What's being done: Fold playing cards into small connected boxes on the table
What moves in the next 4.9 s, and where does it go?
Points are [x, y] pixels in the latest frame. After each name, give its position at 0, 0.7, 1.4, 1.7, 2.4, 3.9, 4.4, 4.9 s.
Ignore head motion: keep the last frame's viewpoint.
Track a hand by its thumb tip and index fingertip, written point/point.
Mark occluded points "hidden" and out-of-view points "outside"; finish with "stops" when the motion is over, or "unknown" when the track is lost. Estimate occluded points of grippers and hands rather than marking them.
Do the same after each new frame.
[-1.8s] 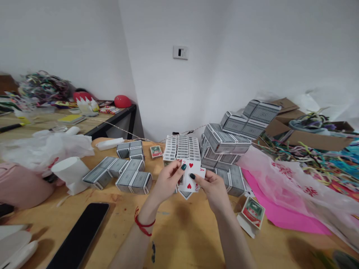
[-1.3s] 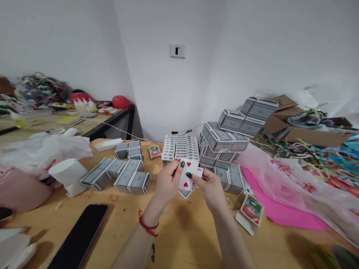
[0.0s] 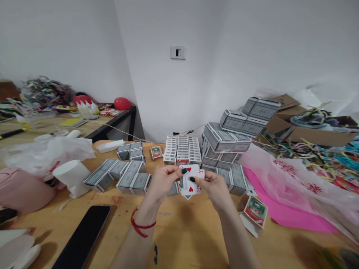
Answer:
two of hearts playing card pair: [191, 180] [189, 174] [198, 170] [195, 170] [197, 172] [197, 170] [194, 168] [193, 168]
left hand: [186, 170]/[185, 173] [185, 172]/[183, 178] [192, 178]/[192, 183] [189, 176]/[189, 181] [191, 180]/[192, 185] [188, 177]/[189, 180] stops
right hand: [192, 178]/[191, 176] [196, 174]/[190, 171] [199, 175]/[196, 171] [199, 173]/[196, 163] [203, 171]/[198, 172] [197, 174]/[194, 169] [197, 175]/[192, 181] [198, 175]/[193, 181]

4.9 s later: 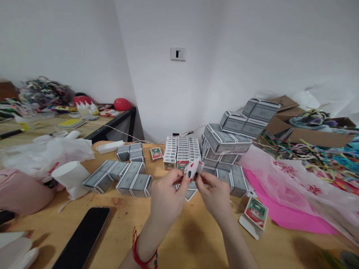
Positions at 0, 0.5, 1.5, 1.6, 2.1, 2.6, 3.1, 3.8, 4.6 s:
two of hearts playing card pair: [194, 170] [193, 170] [188, 176] [186, 174] [180, 174] [178, 175] [192, 180] stops
left hand: [187, 177]/[188, 181] [186, 177]/[186, 180] [190, 180]/[189, 173] [195, 184]/[191, 169] [197, 177]/[189, 171] [190, 171]/[189, 171] [190, 175]/[190, 173] [181, 176]/[192, 171] [184, 176]/[193, 169]
right hand: [198, 177]/[194, 182] [196, 176]/[192, 175] [194, 183]/[196, 186] [192, 184]/[195, 187] [190, 185]/[192, 192] [190, 185]/[190, 190] [202, 177]/[198, 176] [205, 179]/[197, 174] [198, 179]/[193, 177]

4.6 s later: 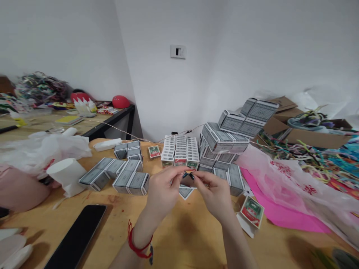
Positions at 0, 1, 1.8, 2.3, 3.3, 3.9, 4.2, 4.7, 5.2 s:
two of hearts playing card pair: [188, 179] [187, 180] [190, 171] [186, 170] [191, 173] [191, 178] [192, 181] [192, 186] [183, 184]
left hand: [181, 174]/[190, 168] [184, 176]/[187, 173] [188, 179]/[184, 165] [178, 167]/[178, 157] [184, 168]/[182, 159] [184, 170]/[186, 166] [184, 171]/[184, 167] [181, 174]/[186, 175] [180, 171]/[187, 172]
right hand: [195, 178]/[189, 175] [196, 179]/[189, 173] [201, 170]/[197, 167] [198, 172]/[196, 165] [200, 171]/[200, 161] [198, 171]/[196, 169] [198, 173]/[196, 171] [196, 176]/[195, 174] [193, 171]/[192, 171]

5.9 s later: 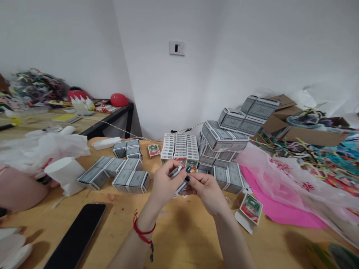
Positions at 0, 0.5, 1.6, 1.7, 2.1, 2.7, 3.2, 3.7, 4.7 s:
two of hearts playing card pair: [181, 180] [180, 182] [183, 181] [185, 181] [183, 181] [188, 178] [187, 179] [185, 184] [182, 183]
left hand: [186, 169]/[184, 170] [184, 168]/[183, 173] [183, 168]/[185, 173] [184, 169]/[185, 174] [181, 165]/[181, 173] [184, 170]/[187, 170] [177, 172]/[187, 170] [179, 171]/[184, 171] [179, 170]/[183, 170]
right hand: [188, 176]/[179, 178] [186, 177]/[180, 178] [188, 173]/[182, 178] [189, 173]/[183, 176] [188, 175]/[179, 174] [197, 178]/[187, 172] [198, 176]/[190, 173] [190, 178]/[182, 173] [190, 175]/[187, 173]

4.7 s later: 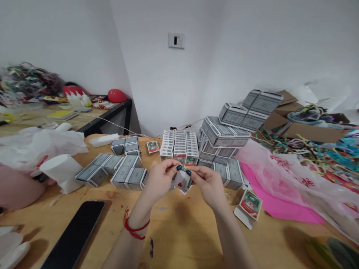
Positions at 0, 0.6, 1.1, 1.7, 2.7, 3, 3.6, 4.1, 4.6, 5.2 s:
two of hearts playing card pair: [182, 180] [188, 167] [188, 168] [187, 175] [188, 176] [188, 176] [190, 179] [193, 182] [180, 179] [179, 177]
left hand: [179, 167]/[183, 167] [188, 168]/[186, 167] [184, 165]/[183, 162] [183, 172]/[189, 166] [177, 171]/[183, 168] [178, 171]/[183, 165] [180, 172]/[186, 169] [184, 172]/[191, 173] [174, 169]/[186, 168] [184, 168]/[182, 167]
right hand: [190, 172]/[187, 170] [198, 165]/[196, 160] [195, 168]/[196, 166] [194, 170]/[190, 169] [197, 170]/[195, 168] [196, 171]/[193, 167] [196, 174]/[195, 168] [198, 172]/[198, 169] [190, 172]/[191, 172] [183, 177]/[178, 176]

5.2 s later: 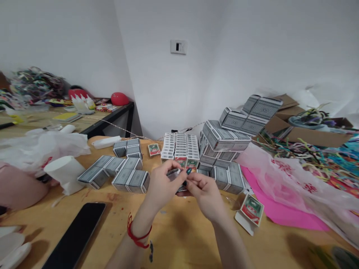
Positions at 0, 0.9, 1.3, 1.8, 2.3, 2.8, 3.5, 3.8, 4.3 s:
two of hearts playing card pair: [179, 180] [183, 184] [187, 188] [177, 187] [185, 178] [185, 177] [188, 178] [188, 179] [185, 176]
left hand: [185, 171]/[183, 170] [184, 166]/[185, 172] [185, 167]/[187, 174] [178, 163]/[179, 172] [181, 171]/[183, 170] [175, 170]/[184, 169] [180, 174]/[186, 171] [184, 173]/[186, 172] [180, 168]/[180, 169]
right hand: [183, 180]/[178, 179] [186, 176]/[182, 182] [188, 177]/[183, 183] [181, 183]/[170, 175] [192, 176]/[185, 172] [198, 180]/[187, 175] [194, 174]/[192, 173] [193, 175]/[190, 172] [193, 178]/[187, 170]

